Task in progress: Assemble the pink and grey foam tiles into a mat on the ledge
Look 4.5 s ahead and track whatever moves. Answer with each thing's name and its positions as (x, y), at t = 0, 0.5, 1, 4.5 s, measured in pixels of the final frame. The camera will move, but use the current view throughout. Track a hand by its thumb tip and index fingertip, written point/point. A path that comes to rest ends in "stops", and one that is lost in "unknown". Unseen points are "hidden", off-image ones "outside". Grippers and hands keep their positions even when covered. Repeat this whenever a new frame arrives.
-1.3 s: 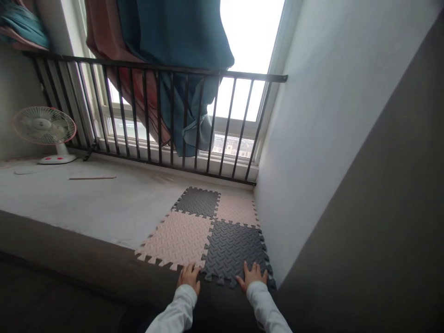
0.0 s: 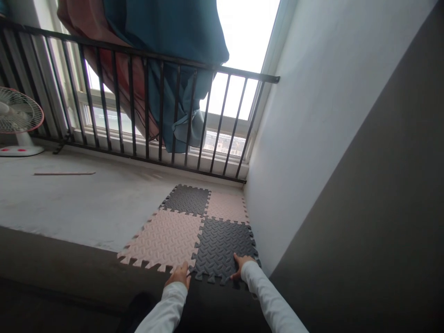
pink foam tile: (164, 240) (163, 238) (163, 236) (81, 208)
left hand: (186, 277)/(187, 267) (187, 263)/(188, 268) (181, 251)/(181, 253) (98, 228)/(94, 228)
right hand: (233, 284)/(235, 254) (233, 285)/(234, 252) (233, 284)/(234, 252) (223, 259)/(224, 245)

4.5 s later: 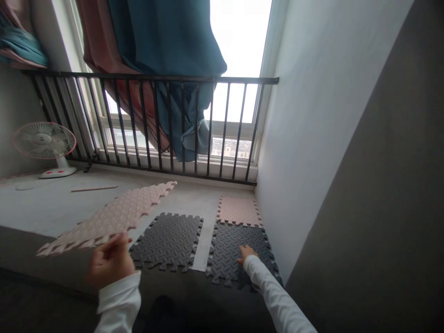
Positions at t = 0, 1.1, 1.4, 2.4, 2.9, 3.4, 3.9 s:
pink foam tile: (111, 218) (168, 241) stops
left hand: (126, 234)/(122, 234) (186, 268)/(182, 268) (187, 269)/(184, 268) (187, 269)/(185, 267) (187, 271)/(185, 270) (187, 270)/(184, 269) (188, 266)/(184, 267)
right hand: (239, 262)/(239, 248) (247, 277)/(253, 257) stops

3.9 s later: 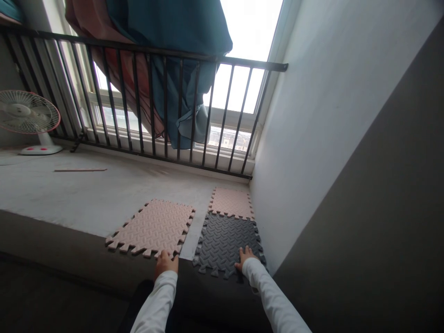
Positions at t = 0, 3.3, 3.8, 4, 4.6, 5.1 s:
pink foam tile: (153, 228) (174, 215) (174, 215) hidden hidden hidden
pink foam tile: (231, 203) hidden (149, 209) (150, 215) stops

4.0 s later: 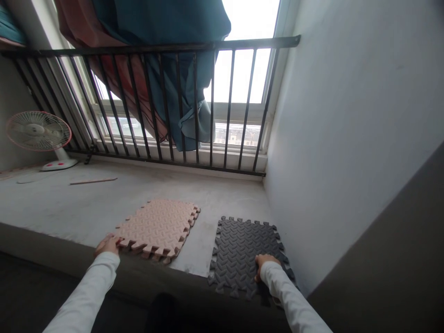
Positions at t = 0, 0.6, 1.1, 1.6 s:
left hand: (119, 236)/(116, 235) (159, 256)/(156, 253) stops

